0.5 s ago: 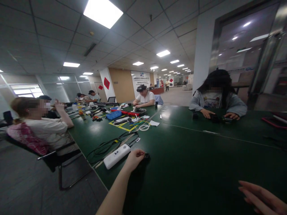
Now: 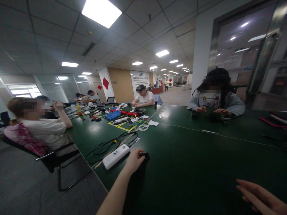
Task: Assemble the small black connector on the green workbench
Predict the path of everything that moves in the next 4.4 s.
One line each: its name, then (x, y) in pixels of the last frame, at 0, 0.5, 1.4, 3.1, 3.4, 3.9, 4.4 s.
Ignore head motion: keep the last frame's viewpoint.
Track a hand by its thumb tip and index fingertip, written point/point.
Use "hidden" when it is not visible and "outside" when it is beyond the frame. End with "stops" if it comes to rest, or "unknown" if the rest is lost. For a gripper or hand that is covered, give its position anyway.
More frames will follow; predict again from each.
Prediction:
small black connector housing: (145, 156) (144, 156) (218, 181) (219, 185) (214, 180) (214, 179) (222, 180)
small metal connector insert: hidden hidden hidden hidden outside outside (230, 180)
left hand: (144, 157)/(145, 153) (143, 156)/(143, 152) (218, 193)/(222, 171) (218, 192)/(224, 174) (214, 187)/(218, 170) (214, 186)/(218, 172) (214, 184)/(221, 174)

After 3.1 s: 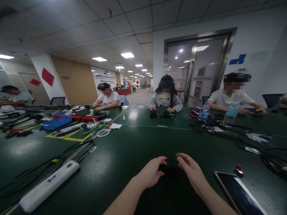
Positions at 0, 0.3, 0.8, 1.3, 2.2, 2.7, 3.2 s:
small black connector housing: (164, 168) (161, 166) (160, 165) (166, 164) (168, 165) (143, 160) (103, 158)
small metal connector insert: hidden (197, 151) (197, 153) (170, 162) hidden hidden hidden
left hand: (163, 174)/(167, 158) (160, 172)/(163, 156) (160, 171)/(163, 158) (161, 169)/(165, 159) (164, 167)/(167, 167) (142, 159)/(144, 159) (102, 158)/(101, 158)

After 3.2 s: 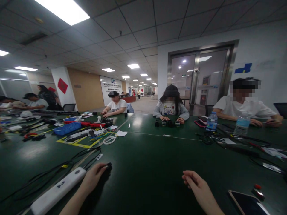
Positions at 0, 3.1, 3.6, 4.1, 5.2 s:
small black connector housing: (109, 167) (108, 166) (109, 166) (108, 166) (174, 183)
left hand: (107, 166)/(107, 166) (105, 164)/(106, 167) (106, 167)/(106, 168) (106, 167)/(106, 167) (171, 192)/(177, 178)

